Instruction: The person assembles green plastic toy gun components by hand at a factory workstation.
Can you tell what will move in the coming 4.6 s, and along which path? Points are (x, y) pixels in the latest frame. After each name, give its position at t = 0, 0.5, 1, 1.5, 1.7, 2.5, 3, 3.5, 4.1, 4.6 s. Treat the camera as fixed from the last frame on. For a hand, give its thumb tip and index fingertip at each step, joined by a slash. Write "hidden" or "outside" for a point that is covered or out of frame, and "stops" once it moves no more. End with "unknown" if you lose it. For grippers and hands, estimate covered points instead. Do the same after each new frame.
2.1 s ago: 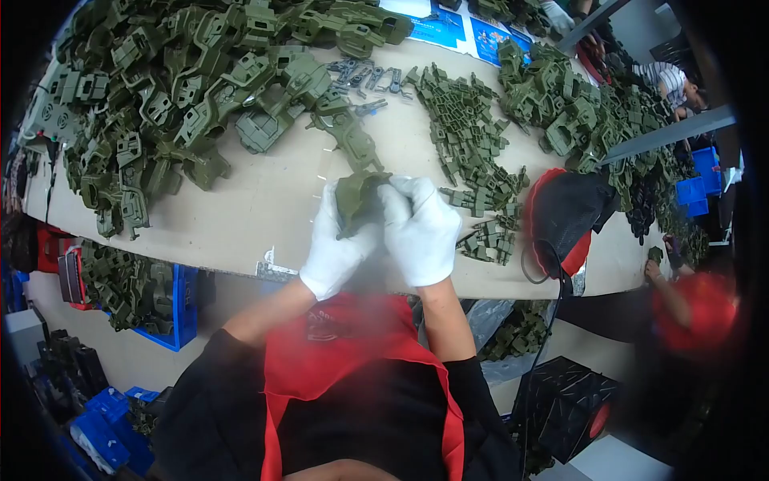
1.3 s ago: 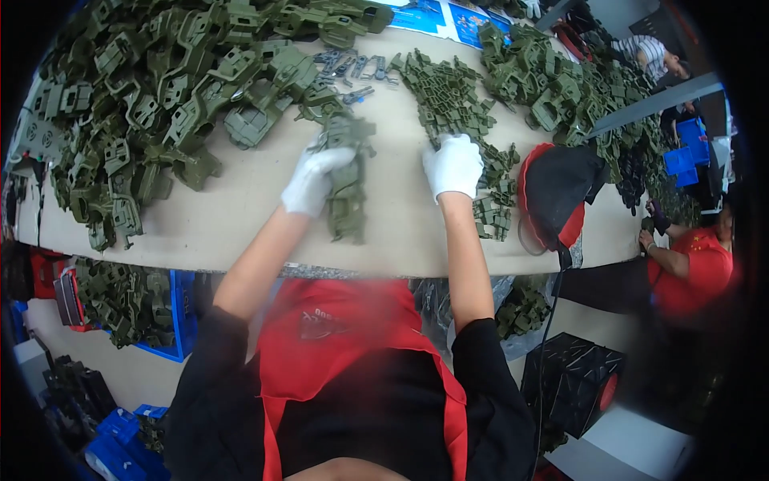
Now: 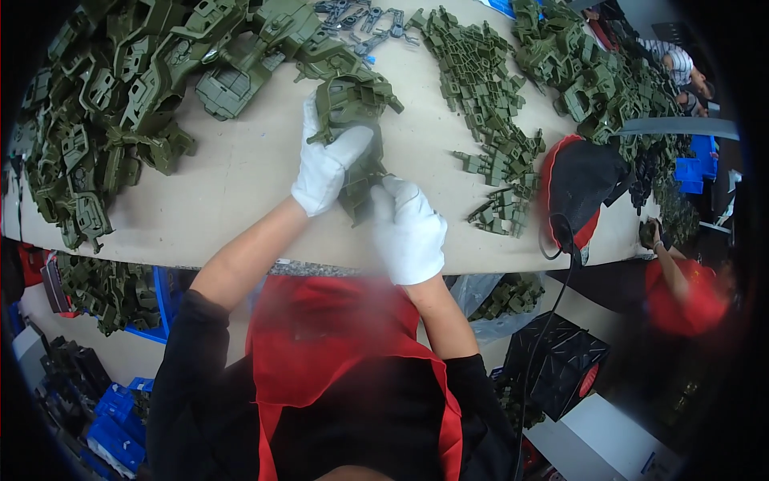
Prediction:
green plastic toy shell half: (357, 142) (355, 148) (321, 125) (330, 120) (332, 134) (323, 135) (333, 151) (378, 237) (395, 237) (396, 233)
green plastic toy shell half: (330, 60) (330, 60) (330, 60) (420, 111) (367, 135) (344, 130) (344, 142) (376, 232) (391, 235) (395, 230)
small green plastic insert: (382, 178) (380, 178) (358, 148) (366, 156) hidden hidden hidden hidden hidden hidden
left hand: (364, 136)/(343, 97) (363, 146)/(339, 105) (304, 68)/(329, 63) (272, 75)/(333, 56) (278, 110)/(349, 61) (332, 112)/(346, 83) (338, 200)/(336, 163) (361, 274)/(356, 197) (389, 259)/(369, 202) (393, 271)/(373, 208)
right hand: (377, 190)/(389, 185) (383, 189)/(388, 187) (388, 59)/(396, 51) (432, 97)/(438, 74) (391, 119)/(397, 90) (379, 115)/(384, 80) (387, 187)/(398, 131) (395, 272)/(389, 202) (411, 254)/(404, 193) (403, 244)/(406, 170)

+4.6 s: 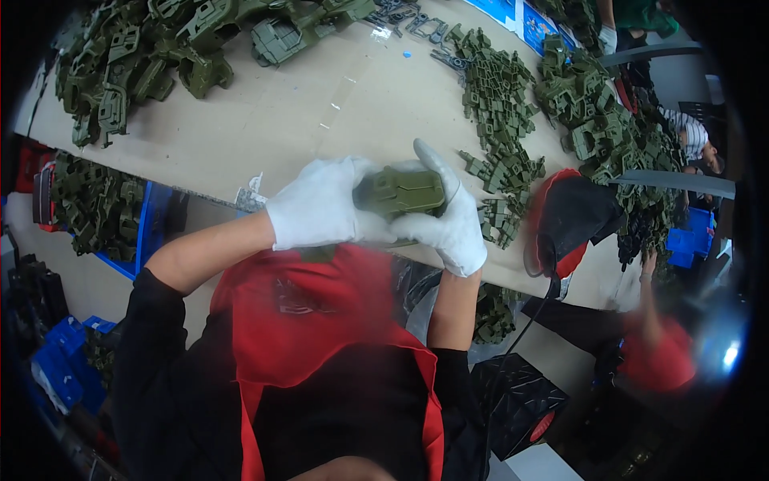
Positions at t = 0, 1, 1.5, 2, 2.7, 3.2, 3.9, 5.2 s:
green plastic toy shell half: (394, 202) (370, 163) (340, 150) (335, 151) (340, 154) (394, 182) (534, 77) hidden
green plastic toy shell half: (398, 184) (377, 153) (345, 137) (341, 140) (353, 146) (409, 165) (545, 69) hidden
left hand: (383, 235)/(377, 176) (349, 165)/(339, 102) (354, 180)/(345, 112) (346, 175)/(351, 120) (341, 187)/(364, 103) (383, 196)/(388, 135) (326, 116)/(318, 60) (272, 144)/(270, 133)
right hand: (398, 214)/(417, 147) (433, 192)/(435, 176) (350, 150)/(370, 117) (357, 162)/(364, 124) (333, 191)/(357, 132) (406, 224)/(443, 115) (587, 96)/(573, 91) (634, 90)/(642, 82)

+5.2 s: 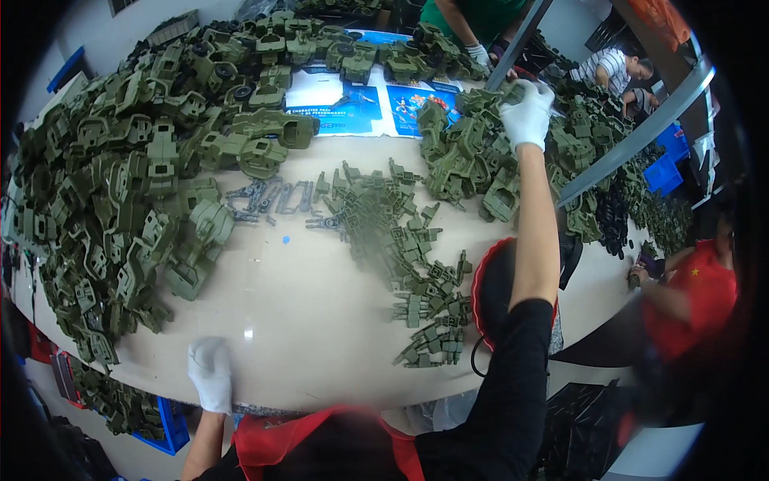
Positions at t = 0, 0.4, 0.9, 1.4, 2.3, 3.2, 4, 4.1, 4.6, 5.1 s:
green plastic toy body: (505, 102) (342, 281) (299, 357) (271, 378) (305, 350) (304, 333) (201, 256) stops
green plastic toy shell half: (196, 244) (196, 244) (196, 244) (196, 244) (196, 244) (196, 244) (196, 244) (196, 244) (241, 270) (277, 371)
green plastic toy shell half: (204, 250) (204, 250) (204, 250) (204, 250) (204, 250) (204, 250) (204, 250) (204, 250) (243, 258) (271, 356)
left hand: (224, 352)/(219, 344) (290, 317)/(318, 285) (279, 339)/(309, 329) (232, 383)/(237, 295) (295, 402)/(271, 315) (263, 348)/(242, 309) (236, 354)/(223, 337) (240, 352)/(226, 336) (250, 341)/(225, 300) (281, 387)/(266, 315)
right hand: (515, 100)/(518, 83) (312, 385)/(274, 361) (339, 391)/(368, 270) (291, 416)/(278, 332) (307, 381)/(308, 316) (329, 339)/(337, 301) (281, 191)/(300, 160) (220, 238)/(228, 174) (267, 294)/(316, 248) (305, 357)/(259, 310)

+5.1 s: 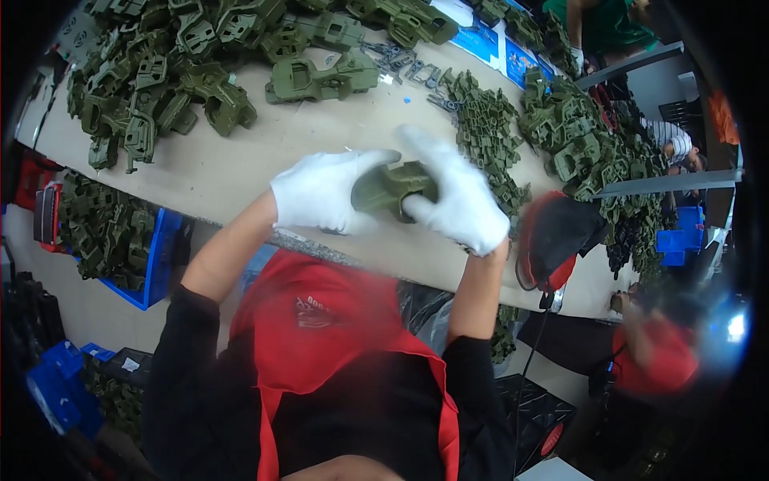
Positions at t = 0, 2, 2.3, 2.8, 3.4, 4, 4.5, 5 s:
green plastic toy shell half: (392, 198) (381, 183) (378, 181) (381, 178) (384, 157) (334, 174) (336, 179) (334, 182)
green plastic toy shell half: (394, 180) (395, 115) stops
small green plastic insert: hidden (414, 173) (413, 164) (414, 161) (415, 115) (358, 128) (362, 136) (363, 147)
small green plastic insert: hidden hidden hidden hidden (458, 130) (392, 210) (368, 210) (363, 212)
left hand: (377, 222)/(386, 149) (396, 208)/(389, 169) (369, 175)/(391, 162) (392, 194)/(389, 159) (393, 153)/(393, 126) (345, 168)/(339, 147) (349, 178)/(331, 145) (348, 189)/(325, 152)
right hand: (418, 198)/(405, 134) (412, 182)/(422, 185) (412, 173)/(419, 176) (413, 172)/(423, 175) (454, 138)/(468, 132) (390, 218)/(388, 199) (368, 220)/(377, 211) (359, 223)/(367, 221)

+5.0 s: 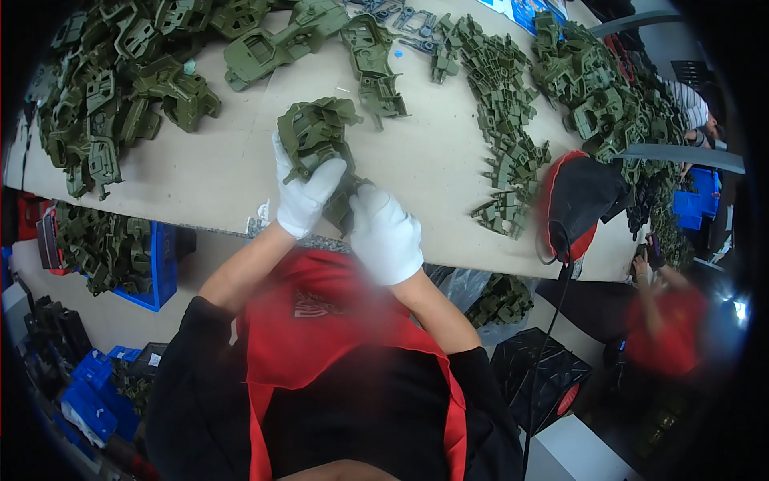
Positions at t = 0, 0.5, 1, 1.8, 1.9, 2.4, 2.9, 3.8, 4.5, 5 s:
green plastic toy shell half: (322, 156) (321, 144) (295, 150) (323, 149) (325, 145) (320, 157) (325, 143) (320, 154) (327, 150) (307, 126)
green plastic toy shell half: (374, 67) (374, 67) (388, 78) (427, 130) (427, 137) (344, 151) (358, 136) (353, 152) (358, 149) (321, 114)
small green plastic insert: (351, 113) (343, 93) (345, 89) (349, 81) (357, 79) hidden hidden hidden hidden hidden
small green plastic insert: (359, 186) (358, 169) (333, 172) (358, 187) hidden hidden hidden hidden hidden hidden
left hand: (338, 164)/(307, 124) (341, 145)/(314, 112) (254, 128)/(283, 117) (263, 123)/(331, 102) (268, 128)/(334, 97) (298, 173)/(345, 98) (311, 146)/(352, 86) (282, 177)/(336, 93) (315, 175)/(345, 94) (319, 124)/(320, 57)
right hand: (357, 199)/(365, 197) (366, 176)/(376, 169) (381, 81)/(398, 82) (429, 112)/(436, 97) (426, 121)/(432, 98) (369, 150)/(368, 120) (375, 119)/(380, 95) (376, 149)/(371, 121) (378, 145)/(370, 120) (381, 170)/(382, 129)

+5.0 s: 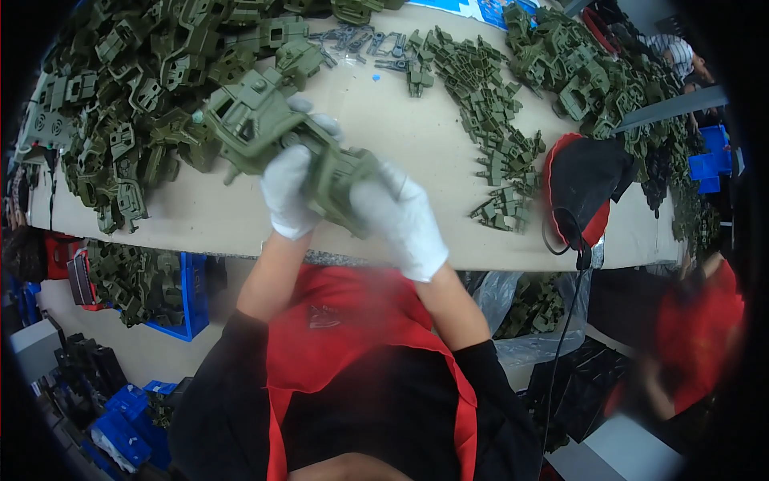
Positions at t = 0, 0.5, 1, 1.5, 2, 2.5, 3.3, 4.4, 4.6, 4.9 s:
green plastic toy shell half: (288, 156) (380, 216) (379, 238) (392, 220) (403, 208) (405, 219) (398, 196) (352, 190) (356, 196) (361, 185)
green plastic toy shell half: (296, 144) (380, 198) (381, 221) (392, 202) (400, 192) (401, 203) (397, 183) (356, 179) (365, 186) (369, 174)
left hand: (295, 153)/(292, 97) (359, 239)/(359, 169) (380, 277)/(374, 225) (398, 233)/(380, 186) (397, 244)/(392, 176) (390, 249)/(389, 185) (362, 207)/(350, 143) (357, 203)/(356, 159) (363, 209)/(358, 153) (367, 203)/(363, 142)
right hand: (355, 183)/(359, 149) (390, 243)/(386, 181) (395, 256)/(391, 196) (397, 203)/(402, 159) (390, 230)/(409, 156) (394, 236)/(413, 164) (461, 181)/(466, 158) (361, 196)/(368, 161) (363, 227)/(365, 157) (360, 209)/(377, 170)

